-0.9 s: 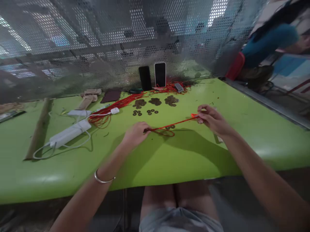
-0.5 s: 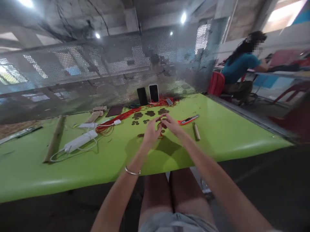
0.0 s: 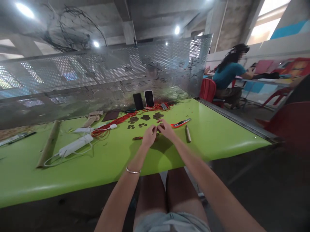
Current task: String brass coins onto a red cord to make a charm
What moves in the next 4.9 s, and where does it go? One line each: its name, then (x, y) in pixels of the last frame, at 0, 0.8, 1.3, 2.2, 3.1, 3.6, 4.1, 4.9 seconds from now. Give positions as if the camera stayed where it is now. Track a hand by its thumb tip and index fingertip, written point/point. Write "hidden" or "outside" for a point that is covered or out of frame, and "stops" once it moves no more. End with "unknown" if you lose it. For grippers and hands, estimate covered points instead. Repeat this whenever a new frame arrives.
left hand: (158, 127)/(158, 130) (152, 123)/(153, 124) (153, 123)/(154, 124) (152, 123)/(153, 124) (153, 124)/(154, 125) (152, 124)/(153, 125) (153, 125)/(154, 126) (157, 127)/(157, 128)
right hand: (156, 125)/(156, 123) (157, 134)/(157, 131) (156, 134)/(157, 132) (157, 132)/(157, 130) (159, 124)/(158, 123) unknown

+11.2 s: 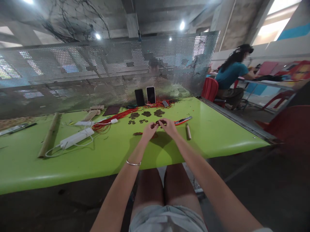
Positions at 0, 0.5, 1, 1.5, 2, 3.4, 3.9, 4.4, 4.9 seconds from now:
right hand: (158, 122)/(158, 121) (158, 122)/(158, 121) (157, 122)/(157, 122) (158, 122)/(157, 122) (158, 122)/(157, 122) (159, 120)/(158, 119) (162, 117)/(161, 117) (165, 116)/(164, 115) (167, 115)/(166, 114)

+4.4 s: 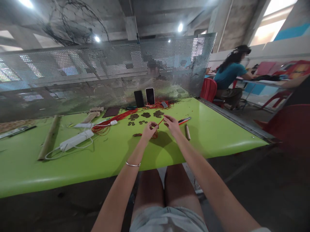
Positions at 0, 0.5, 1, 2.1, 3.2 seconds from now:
right hand: (164, 117)/(163, 116) (166, 116)/(165, 115) (162, 120)/(160, 121) (158, 123)/(158, 124) (162, 119)/(161, 119)

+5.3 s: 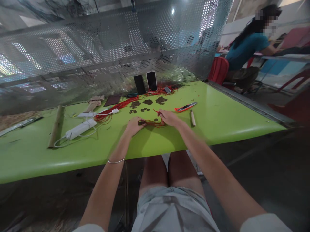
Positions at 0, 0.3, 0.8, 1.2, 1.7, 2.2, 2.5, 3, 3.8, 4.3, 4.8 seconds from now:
left hand: (147, 124)/(145, 123) (147, 124)/(146, 122) (147, 124)/(146, 123) (147, 124)/(146, 122) (143, 123)/(142, 120) (141, 124)/(141, 122) (141, 124)/(140, 122) (162, 111)/(162, 109) (148, 107)/(150, 110) (151, 110)/(152, 112) (157, 114)/(157, 114)
right hand: (159, 115)/(158, 117) (160, 114)/(158, 115) (168, 105)/(165, 107) (168, 104)/(167, 108) (168, 105)/(168, 108) (170, 103)/(169, 107) (171, 102)/(170, 105) (162, 107)/(160, 110) (160, 121)/(162, 120) (158, 116)/(159, 116) (156, 117)/(156, 117)

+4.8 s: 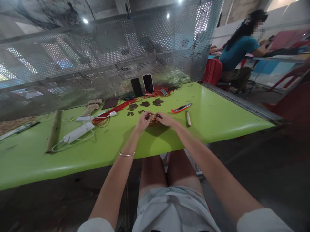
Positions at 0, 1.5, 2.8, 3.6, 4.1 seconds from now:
left hand: (154, 116)/(154, 115) (148, 125)/(150, 123) (147, 125)/(150, 124) (153, 125)/(153, 122) (151, 123)/(150, 122)
right hand: (153, 118)/(154, 118) (178, 110)/(176, 110) (159, 115)/(157, 114) (158, 116)/(156, 115) (155, 120)/(154, 118)

